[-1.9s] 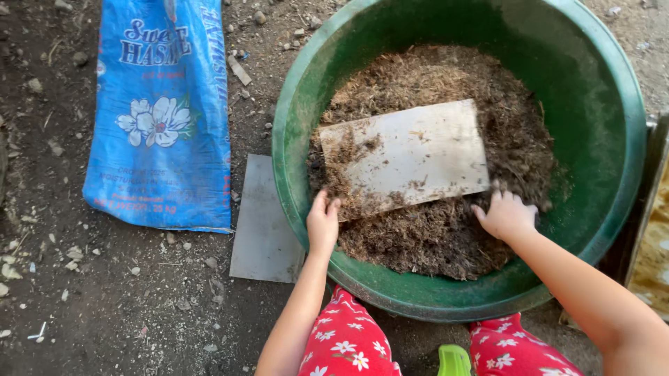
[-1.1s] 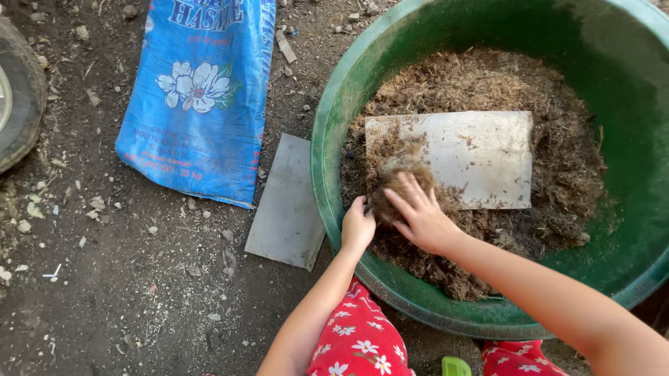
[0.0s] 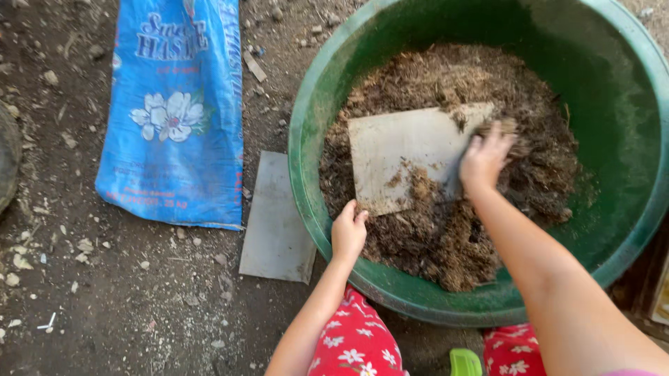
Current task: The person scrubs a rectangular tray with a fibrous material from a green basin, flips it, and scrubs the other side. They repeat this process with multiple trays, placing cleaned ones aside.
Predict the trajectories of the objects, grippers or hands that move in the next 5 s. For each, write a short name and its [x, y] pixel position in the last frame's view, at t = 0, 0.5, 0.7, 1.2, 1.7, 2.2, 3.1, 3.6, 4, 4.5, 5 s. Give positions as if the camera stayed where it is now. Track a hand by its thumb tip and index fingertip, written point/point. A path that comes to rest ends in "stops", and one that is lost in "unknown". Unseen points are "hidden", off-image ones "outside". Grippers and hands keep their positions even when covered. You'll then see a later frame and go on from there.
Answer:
pale rectangular tray: [420, 159] [418, 157] [417, 156] [423, 158] [431, 159] [438, 157] [428, 163] [426, 163] [426, 164] [422, 160] [416, 157]
clump of brown fiber: [493, 136] [397, 182] [482, 170] [440, 240] [439, 259] [365, 183] [378, 131] [525, 160] [474, 244] [397, 194] [458, 151]
left hand: [364, 211]/[355, 201] [360, 214]/[351, 205] [360, 215]/[348, 205] [349, 207]/[347, 201] [347, 206]/[351, 200] [347, 207]/[358, 205] [366, 220]/[359, 210] stops
right hand: [472, 133]/[494, 113] [396, 203]/[381, 179] [482, 186]/[478, 168] [433, 283]/[420, 241] [441, 272]/[425, 249] [361, 207]/[353, 180] [381, 153]/[369, 137] [499, 171]/[513, 145] [464, 271]/[472, 228] [388, 232]/[385, 196] [431, 167]/[442, 141]

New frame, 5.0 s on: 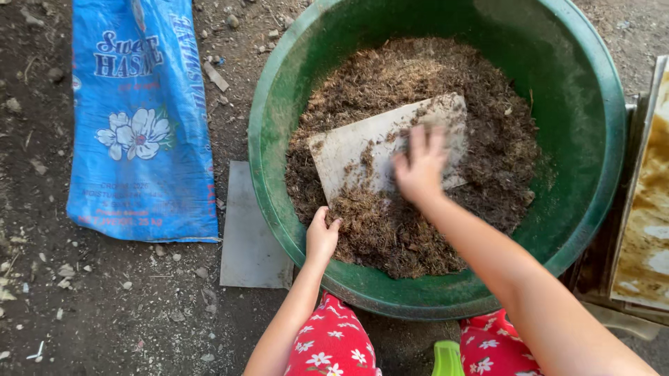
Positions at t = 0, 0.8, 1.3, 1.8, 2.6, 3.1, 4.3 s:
pale rectangular tray: [388, 153] [425, 85] [400, 106] [379, 115] [390, 158] [385, 160] [385, 161]
clump of brown fiber: [420, 144] [445, 209] [410, 218] [419, 224] [359, 195] [455, 155] [483, 136]
left hand: [339, 218]/[330, 208] [361, 112]/[359, 97] [327, 80]/[344, 69] [307, 190]/[301, 186] [337, 227]/[330, 207] [337, 225]/[330, 204] [333, 222]/[324, 206]
right hand: [398, 162]/[406, 136] [407, 242]/[431, 195] [401, 263]/[382, 225] [419, 248]/[396, 232] [345, 233]/[338, 190] [428, 165]/[448, 142] [455, 150]/[454, 129]

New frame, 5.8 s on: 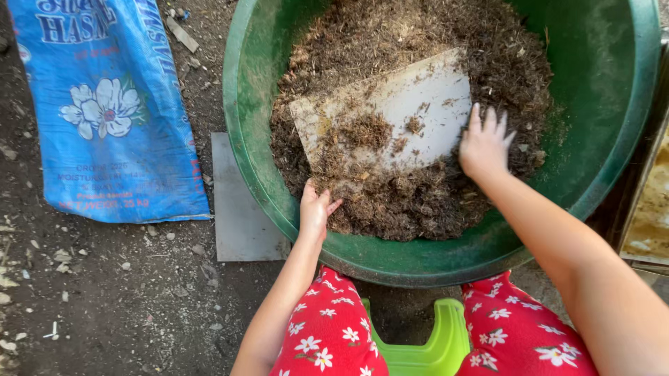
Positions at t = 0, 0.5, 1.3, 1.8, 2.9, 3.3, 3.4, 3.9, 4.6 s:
pale rectangular tray: [383, 120] [388, 121] [405, 115] [404, 117] [405, 122] stops
clump of brown fiber: [487, 123] [446, 177] [378, 167] [387, 60] [331, 110] [492, 86] [481, 98] [336, 168] [461, 189]
left hand: [327, 192]/[315, 175] [328, 187]/[317, 175] [330, 179]/[329, 168] [337, 184]/[332, 169] [338, 188]/[329, 176] [335, 187]/[327, 177] [335, 187]/[327, 177] [327, 184]/[333, 174] [316, 179]/[325, 174]
right hand: [465, 130]/[477, 102] [411, 208]/[418, 165] [385, 207]/[370, 174] [367, 86]/[356, 65] [335, 125]/[313, 99] [471, 85]/[494, 59] [466, 98]/[487, 74] [338, 187]/[321, 166] [429, 214]/[463, 168]

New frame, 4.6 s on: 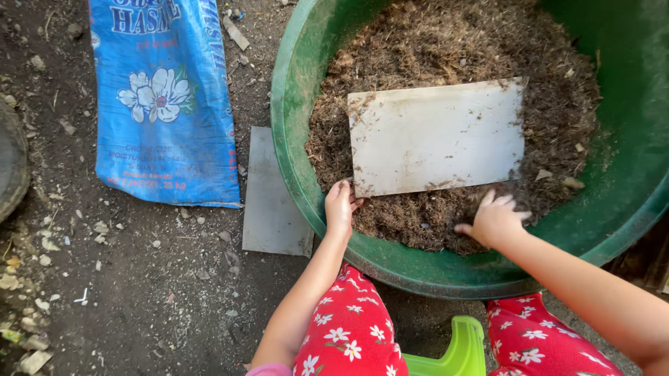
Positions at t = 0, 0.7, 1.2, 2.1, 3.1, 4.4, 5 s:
pale rectangular tray: [436, 138] [442, 137] [442, 139] [434, 141] [406, 144] [384, 87] [388, 87]
clump of brown fiber: [491, 207] [392, 162] [395, 96] [371, 165] [510, 97] [487, 180] [405, 94]
left hand: [346, 181]/[355, 178] [371, 194]/[357, 174] [373, 196]/[359, 173] [360, 189]/[353, 172] [333, 178]/[330, 171] [340, 156]/[326, 147] [360, 171]/[337, 155]
right hand: [455, 229]/[495, 186] [399, 203]/[397, 166] [360, 120]/[363, 88] [361, 184]/[356, 157] [480, 102]/[488, 76] [485, 198]/[489, 165] [391, 125]/[385, 108]

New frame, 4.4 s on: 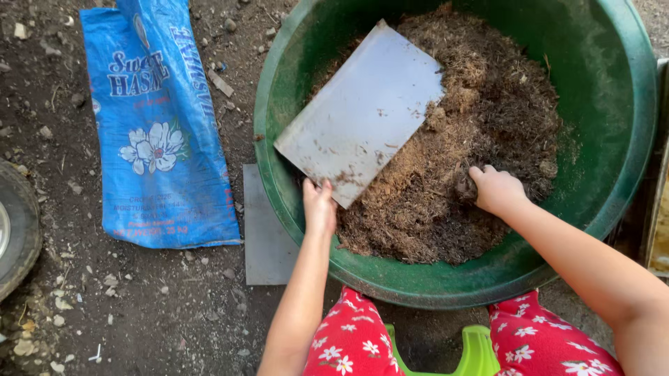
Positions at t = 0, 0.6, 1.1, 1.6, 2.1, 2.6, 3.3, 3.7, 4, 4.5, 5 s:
pale rectangular tray: [361, 113] [365, 112] [372, 118] [394, 169] [339, 79] [401, 117] [286, 102] [272, 141] [239, 172] [267, 234] [283, 214]
gray rectangular tray: [270, 228] [270, 228] [270, 228] [270, 228] [270, 228] [270, 228] [270, 228] [270, 228] [270, 228] [270, 228] [263, 242]
clump of brown fiber: [473, 186] [379, 117] [343, 143] [469, 154] hidden hidden hidden hidden hidden hidden hidden
left hand: [329, 182]/[315, 175] [350, 193]/[327, 181] [354, 209]/[335, 177] [348, 201]/[342, 184] [281, 164]/[262, 147] [320, 171]/[305, 150] [185, 170]/[171, 165] [209, 198]/[178, 193] [160, 258]/[144, 260] [228, 298]/[234, 291] [255, 247]/[250, 247]
right hand: [474, 204]/[473, 171] [370, 147]/[363, 132] [338, 164]/[325, 145] [459, 162]/[468, 137] [471, 181]/[479, 154] [474, 181]/[482, 155] [480, 171]/[487, 144] [480, 173]/[486, 148] [482, 169]/[490, 142] [490, 168]/[498, 140] [495, 168]/[506, 147]

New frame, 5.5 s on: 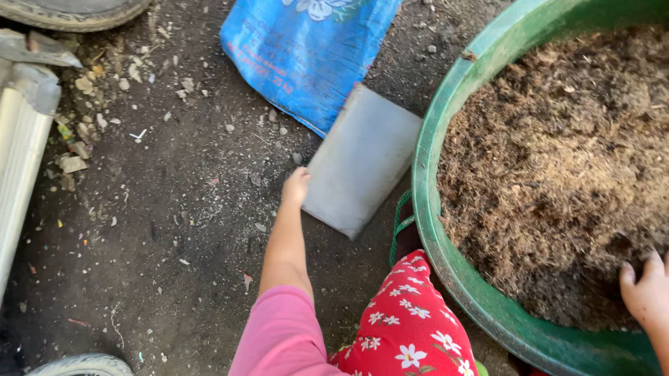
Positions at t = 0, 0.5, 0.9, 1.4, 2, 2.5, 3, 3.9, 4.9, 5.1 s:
pale rectangular tray: [359, 161] [318, 168] [345, 191] [346, 192] [235, 166] [327, 184] [281, 180] [374, 205] stops
gray rectangular tray: [350, 174] [332, 172] hidden hidden hidden hidden hidden hidden hidden hidden
left hand: [311, 172]/[309, 166] [254, 183]/[260, 183] [302, 194]/[293, 178] [324, 168]/[313, 161] [222, 182]/[213, 177] [297, 186]/[288, 181] [246, 178]/[238, 171] [369, 133]/[361, 116] outside/[666, 361] outside/[660, 365]

